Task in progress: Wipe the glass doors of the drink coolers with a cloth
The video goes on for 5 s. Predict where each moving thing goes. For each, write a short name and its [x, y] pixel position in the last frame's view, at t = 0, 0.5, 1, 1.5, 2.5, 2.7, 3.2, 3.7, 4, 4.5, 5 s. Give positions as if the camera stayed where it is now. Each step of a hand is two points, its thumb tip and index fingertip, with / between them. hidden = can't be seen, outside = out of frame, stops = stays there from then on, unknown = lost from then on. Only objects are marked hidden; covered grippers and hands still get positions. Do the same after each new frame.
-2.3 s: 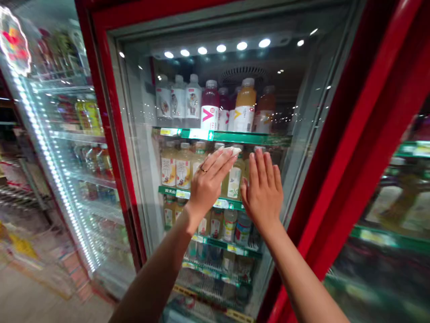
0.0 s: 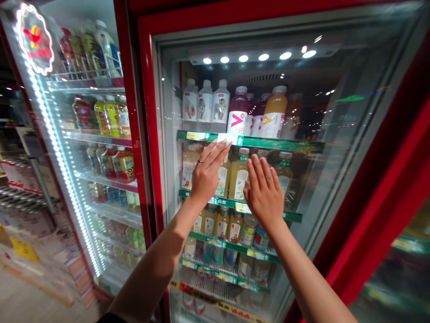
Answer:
white cloth: [227, 143] [222, 145] [224, 149] [222, 150] [201, 147] [204, 140] [195, 136] [184, 132] [175, 141] [174, 142] [163, 143]
left hand: [214, 162]/[230, 144] [209, 163]/[225, 147] [210, 168]/[227, 150] [204, 169]/[225, 152] [191, 163]/[203, 149] [193, 159]/[202, 141] [187, 154]/[191, 137] [174, 151]/[179, 134] [166, 158]/[173, 142] [164, 159]/[172, 143] [166, 157]/[151, 138]
right hand: [247, 182]/[250, 161] [246, 182]/[250, 161] [246, 183]/[251, 161] [245, 184]/[254, 163] [223, 181]/[218, 158] [215, 176]/[210, 152] [205, 175]/[204, 155] [205, 177]/[201, 157] [202, 179]/[194, 160] [202, 178]/[193, 160] [166, 163]/[154, 144]

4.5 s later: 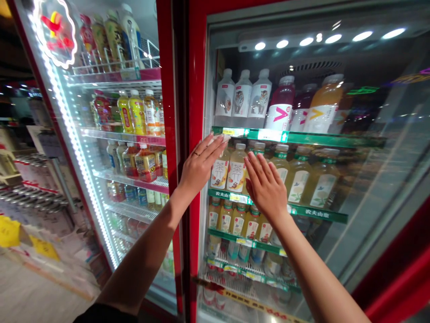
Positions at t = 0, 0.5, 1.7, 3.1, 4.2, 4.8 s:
white cloth: [224, 139] [214, 140] [204, 147] [206, 147] [224, 149] [232, 143]
left hand: [207, 157]/[229, 140] [210, 156]/[204, 135] [207, 169]/[187, 150] [200, 171]/[192, 154] [200, 173]/[193, 155] [205, 177]/[205, 162]
right hand: [247, 178]/[248, 159] [217, 163]/[209, 142] [213, 159]/[197, 142] [214, 167]/[198, 150] [228, 168]/[214, 150] [231, 165]/[221, 146]

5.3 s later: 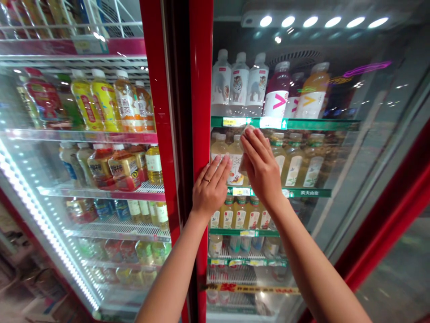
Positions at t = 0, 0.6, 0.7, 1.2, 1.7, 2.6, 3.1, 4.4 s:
white cloth: [248, 131] [254, 135] [255, 140] [263, 142] [263, 142] [282, 141] [284, 141] [297, 131]
left hand: [221, 177]/[232, 160] [219, 178]/[232, 161] [219, 178]/[232, 161] [219, 178]/[232, 161] [225, 181]/[238, 164] [250, 180]/[259, 160] stops
right hand: [248, 155]/[247, 135] [252, 158]/[252, 137] [255, 164]/[254, 146] [262, 166]/[261, 147] [264, 165]/[258, 146] [282, 164]/[282, 145] [284, 164]/[289, 145] [295, 153]/[297, 129]

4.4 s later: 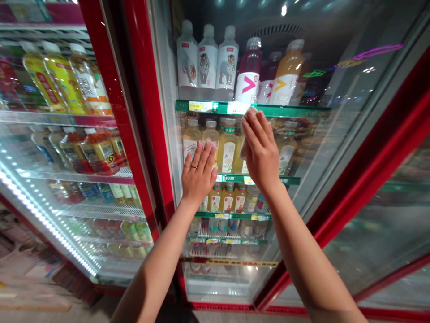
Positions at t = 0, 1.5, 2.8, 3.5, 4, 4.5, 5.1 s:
white cloth: [249, 117] [272, 126] [277, 128] [275, 120] [285, 123] [294, 126] [304, 117]
left hand: [214, 166]/[215, 147] [237, 170]/[245, 150] [239, 170]/[248, 151] [243, 169]/[255, 151] [257, 168]/[272, 148] stops
right hand: [251, 140]/[244, 114] [270, 151]/[267, 127] [274, 151]/[279, 130] [279, 143]/[273, 120] [284, 147]/[291, 126] [292, 150]/[301, 130] [297, 143]/[305, 119]

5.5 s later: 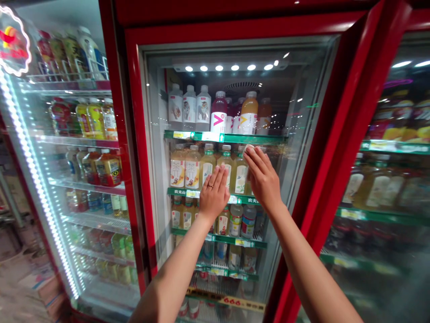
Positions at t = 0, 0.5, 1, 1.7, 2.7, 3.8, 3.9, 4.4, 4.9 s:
white cloth: [248, 148] [255, 144] [259, 143] [259, 154] [267, 159] [290, 152] [287, 151] [296, 153] [287, 152]
left hand: [224, 186]/[227, 170] [224, 186]/[227, 169] [224, 186]/[227, 169] [248, 185]/[253, 166] stops
right hand: [252, 168]/[243, 150] [258, 165]/[252, 147] [261, 163]/[257, 145] [266, 172]/[258, 157] [271, 176]/[267, 163] [290, 173]/[289, 154] [289, 173]/[288, 152] [297, 175]/[293, 154] [291, 172]/[284, 152]

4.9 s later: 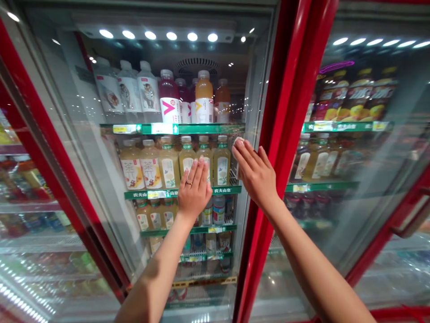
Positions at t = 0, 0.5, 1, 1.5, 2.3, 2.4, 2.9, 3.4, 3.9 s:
white cloth: [238, 143] [246, 154] [251, 165] [252, 168] [246, 163] [245, 162] [249, 160] stops
left hand: [206, 181]/[206, 163] [244, 181]/[258, 172] [243, 172]/[257, 159] [247, 172]/[259, 156] [253, 175]/[262, 162] [243, 173]/[260, 162] stops
right hand: [245, 162]/[233, 144] [255, 167]/[254, 151] [263, 175]/[282, 154] [265, 177]/[276, 157] [265, 177]/[276, 157] [265, 176]/[275, 157] [264, 178]/[274, 155] [264, 180]/[274, 160] [266, 181]/[273, 165]

